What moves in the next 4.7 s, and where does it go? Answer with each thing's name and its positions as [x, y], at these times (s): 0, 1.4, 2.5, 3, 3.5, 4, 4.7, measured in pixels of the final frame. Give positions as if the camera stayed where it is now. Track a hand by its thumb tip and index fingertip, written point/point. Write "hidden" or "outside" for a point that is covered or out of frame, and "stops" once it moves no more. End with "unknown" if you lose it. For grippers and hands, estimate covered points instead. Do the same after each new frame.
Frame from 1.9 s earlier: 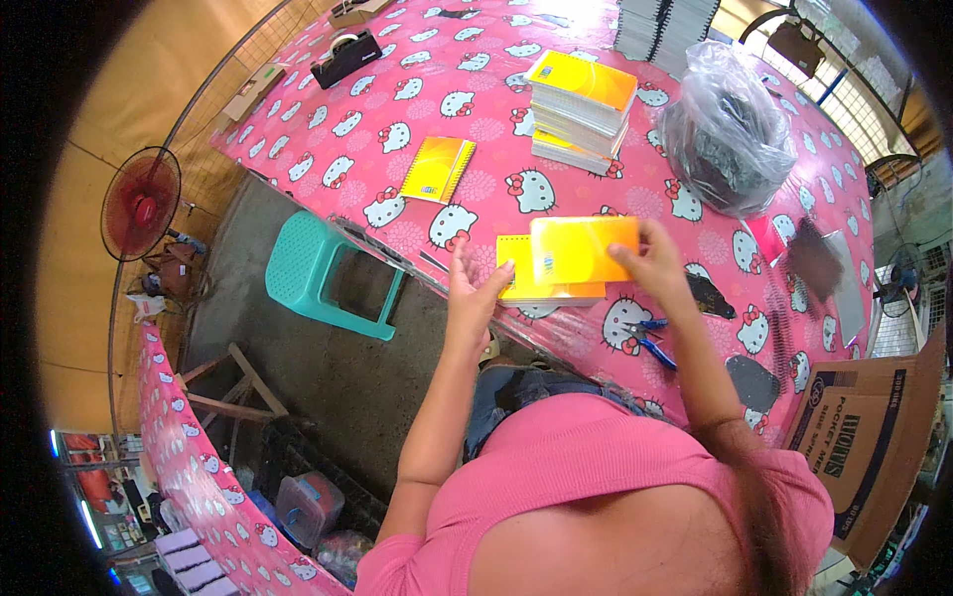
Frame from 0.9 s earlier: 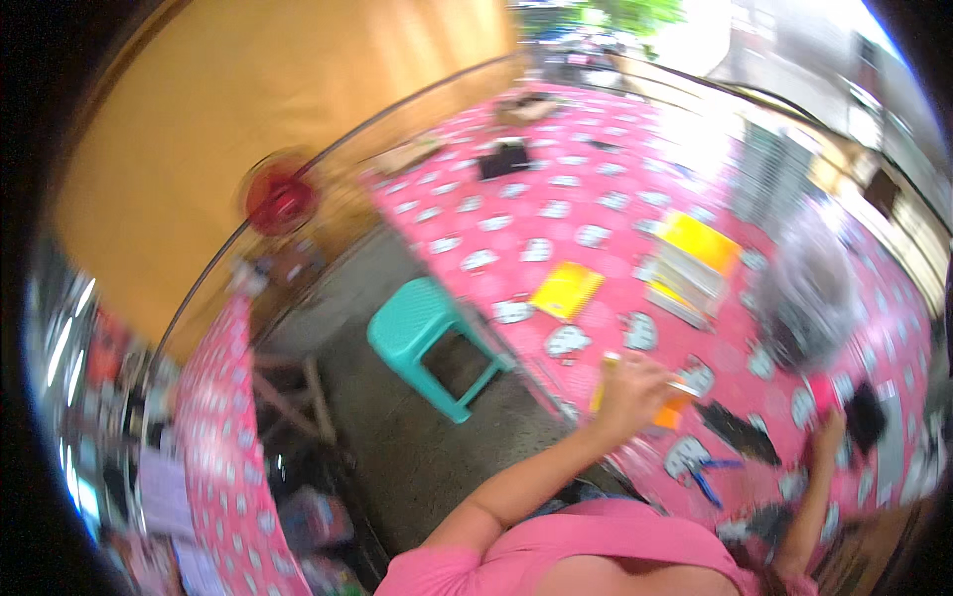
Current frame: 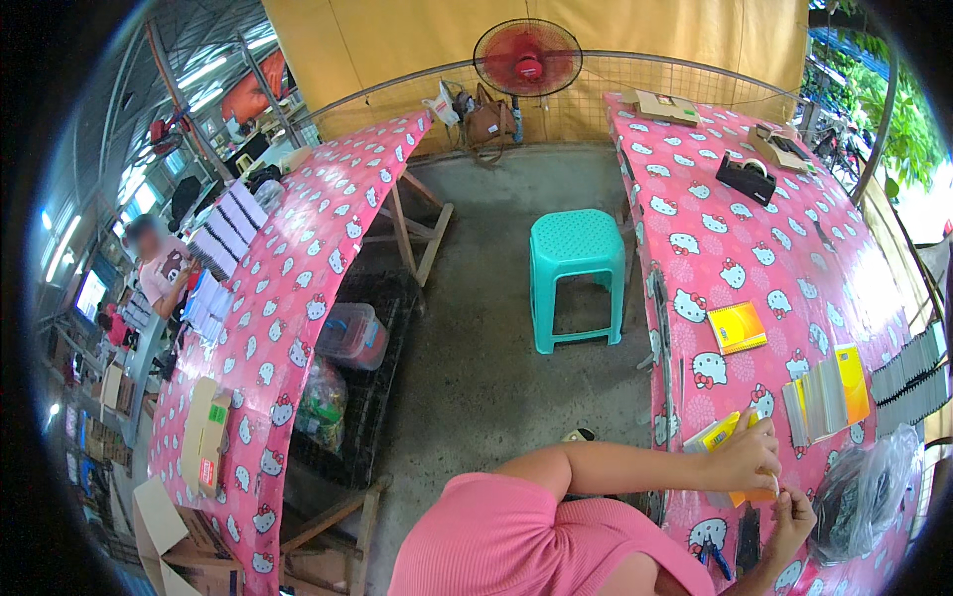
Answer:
black spiral coil: hidden hidden hidden [777, 478] [774, 466] [773, 446] [776, 443]
left hand: [769, 488]/[768, 477] [771, 484]/[774, 474] [770, 482]/[771, 472] [768, 480]/[782, 462] [763, 472]/[776, 456] [754, 457]/[764, 432] [758, 447]/[769, 433]
right hand: [785, 495]/[781, 494] [786, 484]/[790, 491] [800, 490]/[806, 484] [772, 485]/[781, 477] [766, 471]/[775, 462] [761, 463]/[771, 453] [769, 455]/[780, 443]

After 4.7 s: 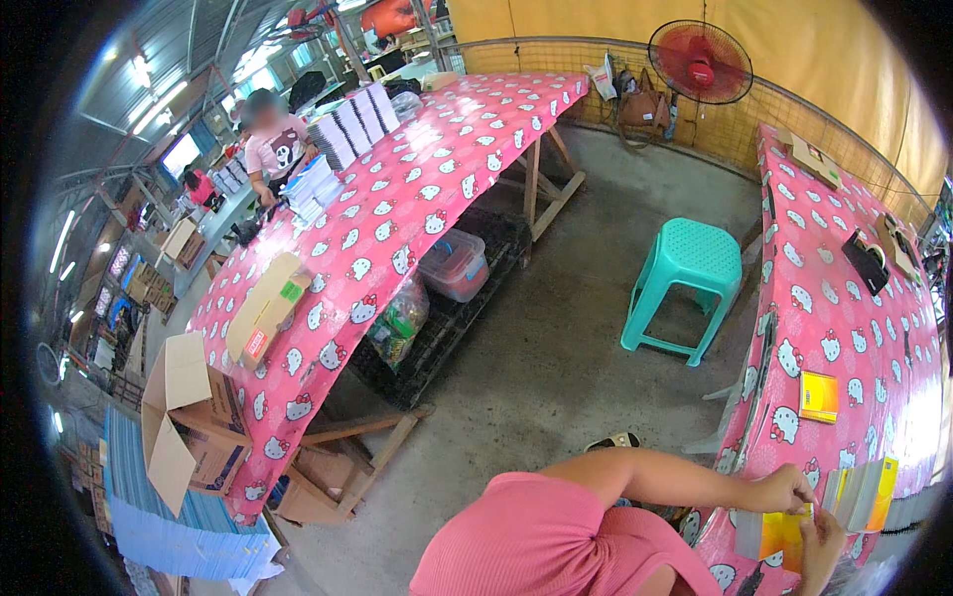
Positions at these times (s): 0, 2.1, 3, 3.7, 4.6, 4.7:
yellow pocket notebook: [794, 527] [556, 446] [554, 447] [598, 390] [677, 458] [678, 458]
black spiral coil: [813, 514] hidden hidden [646, 401] [723, 459] [724, 458]
left hand: [797, 512]/[810, 503] [586, 415]/[580, 425] [590, 428]/[590, 433] [648, 411]/[640, 400] [717, 460]/[720, 456] [717, 461]/[719, 457]
right hand: [804, 523]/[815, 517] [790, 410]/[796, 399] [602, 424]/[605, 429] [658, 416]/[662, 411] [733, 469]/[738, 462] [731, 468]/[737, 460]

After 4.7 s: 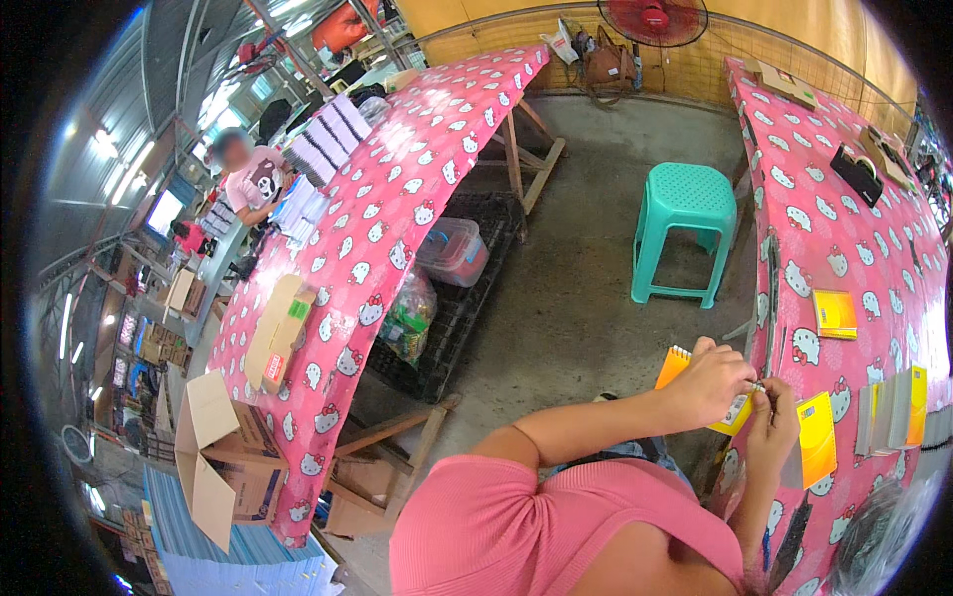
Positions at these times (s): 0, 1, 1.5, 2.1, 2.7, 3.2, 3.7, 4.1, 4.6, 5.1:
yellow pocket notebook: [706, 392] [751, 371] [727, 387] [732, 402] [742, 425] [739, 425] [741, 426] [739, 422] [759, 389] [837, 296]
blue-handled pliers: [767, 548] [767, 548] [767, 548] [791, 547] [816, 417] [817, 410] [807, 419] [820, 411] [810, 424] [770, 526]
black spiral coil: [752, 384] [762, 350] [750, 383] [734, 412] [740, 438] [738, 441] [738, 442] [739, 440] [762, 407] [838, 314]
left hand: [746, 388]/[747, 384] [740, 335]/[740, 302] [749, 337]/[763, 327] [765, 371]/[780, 360] [771, 403]/[789, 384] [766, 408]/[788, 389] [770, 413]/[788, 393] [771, 407]/[784, 387] [777, 380]/[796, 364] [812, 322]/[820, 311]
right hand: [761, 394]/[765, 385] [759, 388]/[763, 382] [728, 461]/[750, 437] [781, 555]/[799, 554] [790, 435]/[815, 404] [795, 432]/[817, 400] [785, 448]/[813, 429] [800, 433]/[825, 411] [784, 445]/[797, 438] [754, 529]/[779, 537]

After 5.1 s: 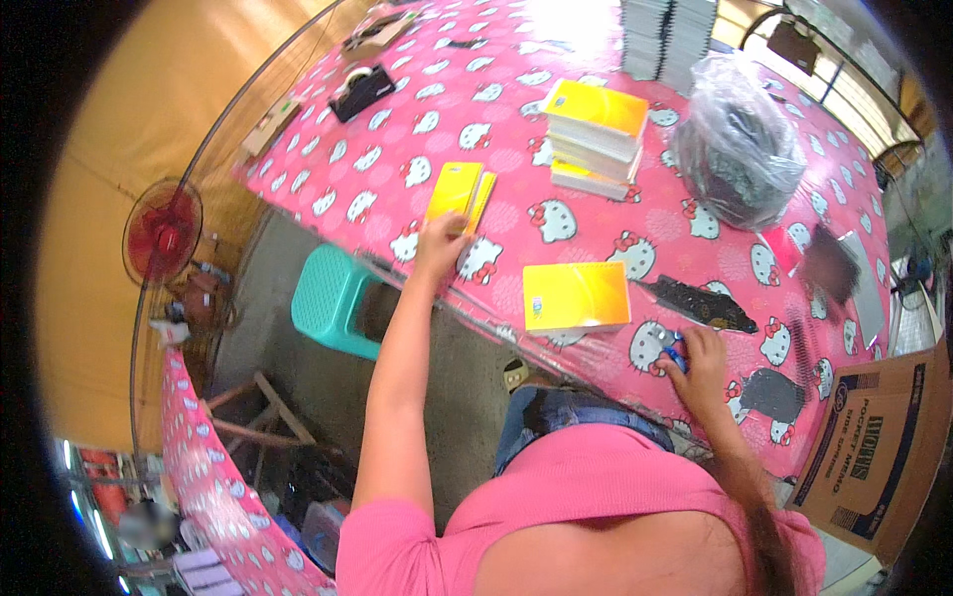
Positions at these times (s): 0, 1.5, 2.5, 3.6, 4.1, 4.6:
yellow pocket notebook: [576, 295] [591, 278] [608, 284] [605, 300] stops
left hand: [471, 234]/[464, 220] [564, 249]/[577, 249] [584, 278]/[561, 283] [636, 274]/[635, 271] [637, 274]/[635, 278] [647, 278]/[640, 276]
right hand: [669, 361]/[692, 329] [641, 251]/[608, 257] [639, 278]/[635, 269] [654, 280]/[655, 271] [673, 271]/[675, 263] [701, 254]/[699, 250]

